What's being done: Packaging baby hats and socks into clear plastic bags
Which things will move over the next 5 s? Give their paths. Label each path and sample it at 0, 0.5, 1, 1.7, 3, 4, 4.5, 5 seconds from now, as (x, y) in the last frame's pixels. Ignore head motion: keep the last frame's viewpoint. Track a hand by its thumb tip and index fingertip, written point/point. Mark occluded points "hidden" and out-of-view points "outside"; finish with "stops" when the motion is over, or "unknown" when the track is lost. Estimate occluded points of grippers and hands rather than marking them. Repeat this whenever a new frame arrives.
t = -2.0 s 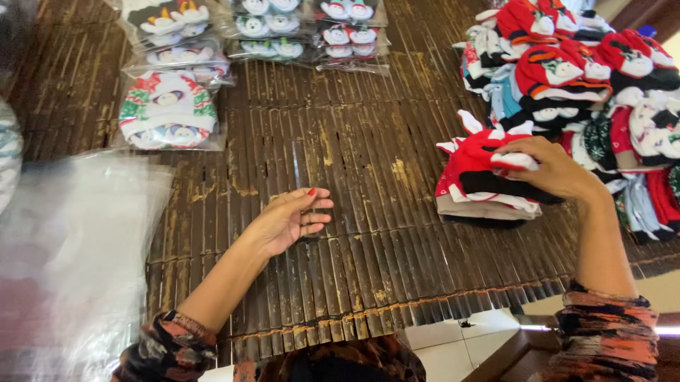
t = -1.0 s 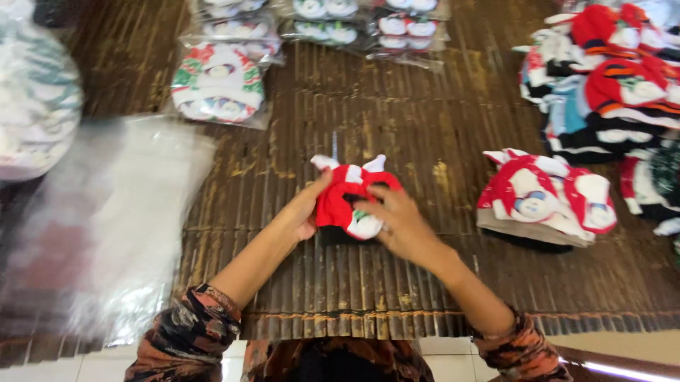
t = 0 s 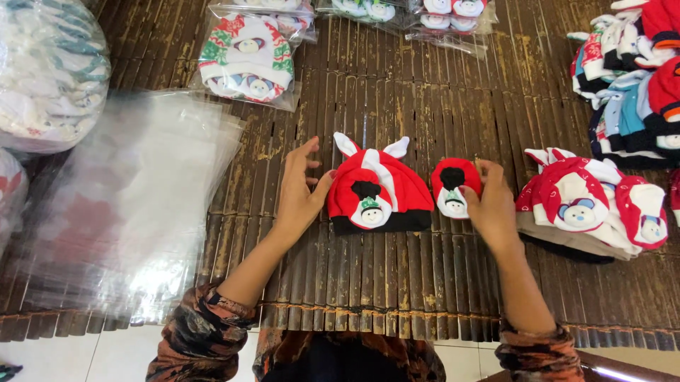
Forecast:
red baby hat with white ears and black brim: (382, 191) (375, 186) (375, 182) (384, 181) (381, 183) (384, 181) (388, 169) (388, 166)
red snowman baby sock: (455, 189) (464, 185) (464, 185) (464, 185) (464, 185) (469, 186) (466, 184) (479, 180)
red snowman baby sock: (367, 201) (389, 175) (439, 187) hidden (367, 229) (379, 224) (391, 213) (391, 213)
left hand: (333, 173)/(316, 139) (374, 223)/(363, 210) (366, 202)/(366, 200) (371, 212)/(383, 197) (356, 230)/(368, 195) (355, 233)/(358, 219) (378, 206)/(376, 196) (397, 193)/(395, 189)
right hand: (463, 189)/(482, 165) (404, 185)/(395, 168) (459, 188)/(454, 175) (372, 230)/(373, 221) (372, 221)/(373, 216) (446, 205)/(445, 187) (447, 209)/(449, 185) (462, 197)/(476, 183)

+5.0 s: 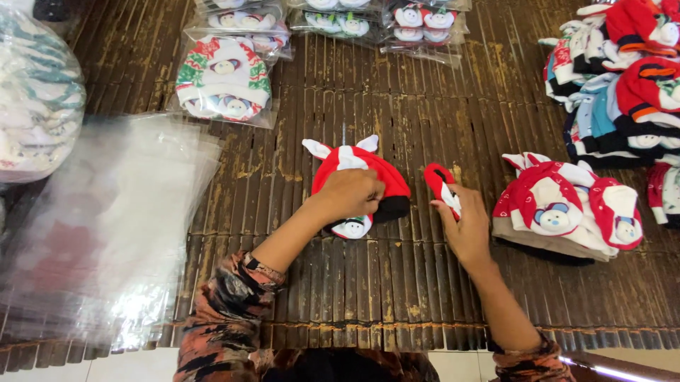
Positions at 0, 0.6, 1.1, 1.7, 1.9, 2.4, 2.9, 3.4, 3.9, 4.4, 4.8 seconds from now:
red snowman baby sock: (443, 189) (372, 225) (379, 217) (385, 221) (388, 216) (388, 218) (388, 221) (384, 223) (384, 218) (389, 206) (402, 202)
left hand: (372, 205)/(370, 201) (376, 194)/(374, 190) (379, 201)/(376, 197) (378, 207)/(383, 197) (381, 206)/(384, 189) (375, 213)/(384, 191) (376, 216)/(389, 197) (360, 225)/(370, 215) (348, 229)/(358, 202) (349, 211)/(353, 200) (344, 202)/(350, 194)
right hand: (435, 204)/(448, 189) (383, 235)/(365, 224) (387, 215)/(383, 207) (402, 241)/(386, 209) (406, 218)/(396, 207) (398, 215)/(396, 212) (396, 215)/(391, 210) (392, 212)/(392, 207) (388, 221)/(384, 210) (389, 221)/(386, 213) (366, 209)/(374, 206)

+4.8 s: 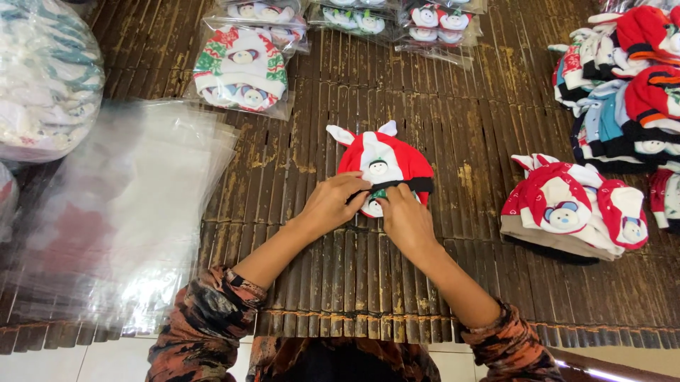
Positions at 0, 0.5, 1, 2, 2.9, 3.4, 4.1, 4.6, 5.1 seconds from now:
red baby hat with white ears and black brim: (384, 167) (381, 166) (380, 165) (374, 167) (375, 170) (379, 169) (374, 169) (376, 169) (394, 181)
red snowman baby sock: (419, 197) (411, 200) (403, 202) (396, 207) (399, 206) (399, 206) (399, 206) (394, 205) (421, 220)
red snowman baby sock: (374, 206) (373, 208) (374, 203) (375, 210) (368, 202) (368, 202) (368, 202) (361, 206) (384, 221)
clear plastic bag: hidden hidden hidden hidden (153, 213) (294, 186) (319, 143) (326, 133) (329, 134)
left hand: (362, 193)/(369, 187) (359, 200)/(369, 197) (373, 200)/(375, 184) (375, 198)/(381, 195) (153, 211)/(162, 205) (311, 156)/(304, 159) (321, 172)/(317, 171) (351, 157)/(351, 153) (352, 157)/(356, 150)
right hand: (381, 203)/(389, 200) (389, 198)/(386, 198) (426, 194)/(424, 193) (401, 194)/(401, 193) (425, 196)/(420, 187) (333, 233)/(325, 211) (419, 166)/(427, 171) (393, 160)/(401, 165) (406, 183)/(410, 169)

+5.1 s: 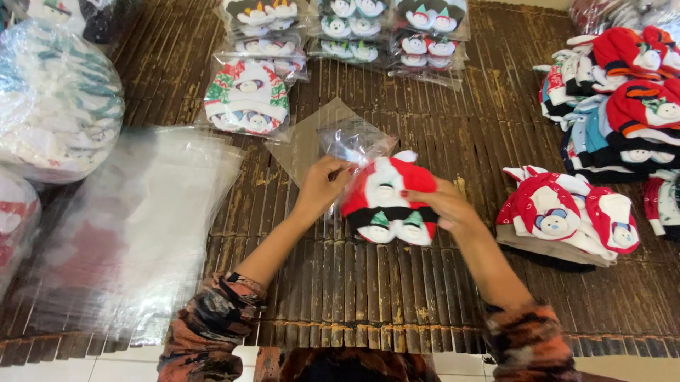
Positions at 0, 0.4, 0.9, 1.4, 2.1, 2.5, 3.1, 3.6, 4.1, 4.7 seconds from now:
red baby hat with white ears and black brim: (390, 193) (452, 241) (411, 246) (405, 249) (404, 212) (397, 212) (382, 203) (375, 198) (381, 201) (400, 190)
red snowman baby sock: (414, 228) (497, 287) (450, 272) (448, 266) (437, 232) (430, 233) (413, 222) (414, 216) (417, 223) (428, 217)
red snowman baby sock: (377, 228) (452, 293) (424, 286) (422, 291) (416, 253) (410, 253) (398, 244) (400, 240) (396, 240) (408, 226)
clear plastic bag: (327, 152) (328, 179) (327, 179) (353, 171) (323, 173) (329, 172) (324, 173) (334, 172) (342, 167) (372, 161)
left hand: (350, 173)/(353, 166) (376, 218)/(387, 208) (378, 209)/(386, 198) (386, 211)/(406, 192) (393, 212)/(390, 181) (393, 208)/(402, 182) (388, 207)/(391, 178) (393, 207)/(399, 181) (397, 218)/(405, 197) (407, 208)/(408, 174)
right hand: (402, 196)/(406, 183) (486, 247)/(480, 196) (418, 238)/(415, 211) (416, 234)/(406, 218) (460, 203)/(431, 201) (414, 218)/(419, 203) (407, 190)/(406, 191) (410, 192)/(415, 199) (413, 225)/(418, 212) (421, 222)/(431, 208)

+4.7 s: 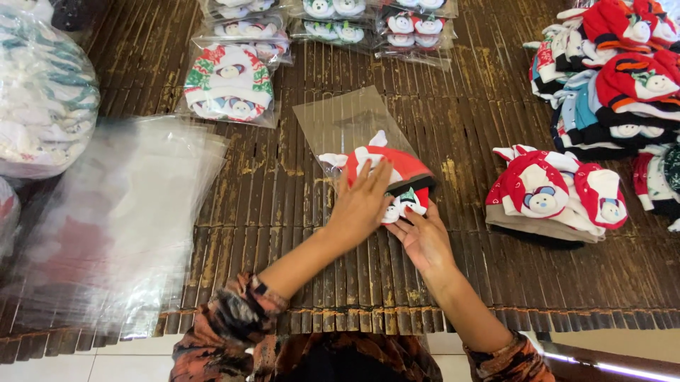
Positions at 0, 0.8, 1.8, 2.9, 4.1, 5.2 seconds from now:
red baby hat with white ears and black brim: (384, 176) (384, 170) (370, 164) (369, 160) (366, 159) (359, 157)
red snowman baby sock: (411, 203) (412, 193) (412, 183) (392, 184) hidden (381, 181)
red snowman baby sock: (390, 211) (393, 203) hidden (366, 185) (361, 185) (354, 183)
clear plastic bag: (356, 149) (354, 141) (354, 145) (367, 166) (363, 162) (360, 168)
left hand: (392, 195)/(392, 160) (386, 192)/(398, 163) (396, 187)/(413, 155) (334, 174)/(325, 170) (421, 220)/(423, 170) (407, 231)/(414, 211)
right hand: (407, 209)/(418, 195) (407, 195)/(418, 182) (401, 185)/(408, 167) (390, 185)/(401, 179) (390, 189)/(403, 177) (398, 242)/(384, 219)

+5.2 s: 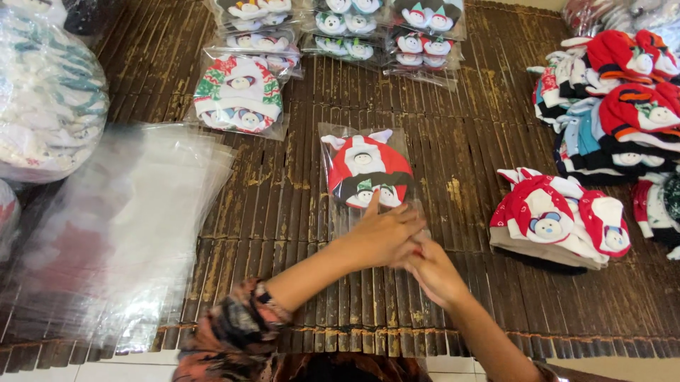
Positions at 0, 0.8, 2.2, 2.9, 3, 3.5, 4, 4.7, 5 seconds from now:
red baby hat with white ears and black brim: (368, 170) (362, 166) (372, 167) (374, 173) (374, 168) (345, 113) stops
red snowman baby sock: (390, 194) (384, 193) (389, 197) (389, 205) (391, 199) (356, 142) stops
red snowman baby sock: (362, 195) (358, 194) (363, 195) (364, 203) (366, 199) (333, 139) stops
clear plastic bag: (369, 180) (362, 183) (371, 169) (374, 175) (373, 171) (346, 115) stops
red baby sock with blue bear: (544, 214) (544, 214) (544, 214) (544, 214) (544, 214) (544, 214) (544, 214) (556, 197) (565, 190)
left hand: (416, 247)/(423, 226) (319, 201)/(308, 171) (319, 199)/(322, 204) (330, 187)/(321, 184) (334, 186)/(326, 179) (305, 129)/(303, 125) (305, 124)/(305, 112) (369, 168)/(379, 160) (375, 198)/(383, 190)
right hand: (405, 256)/(391, 233) (419, 190)/(416, 193) (422, 208)/(419, 207) (423, 181)/(427, 180) (411, 179)/(420, 172) (376, 131)/(384, 120) (391, 145)/(400, 123) (556, 211)/(557, 188) (576, 208)/(562, 180)

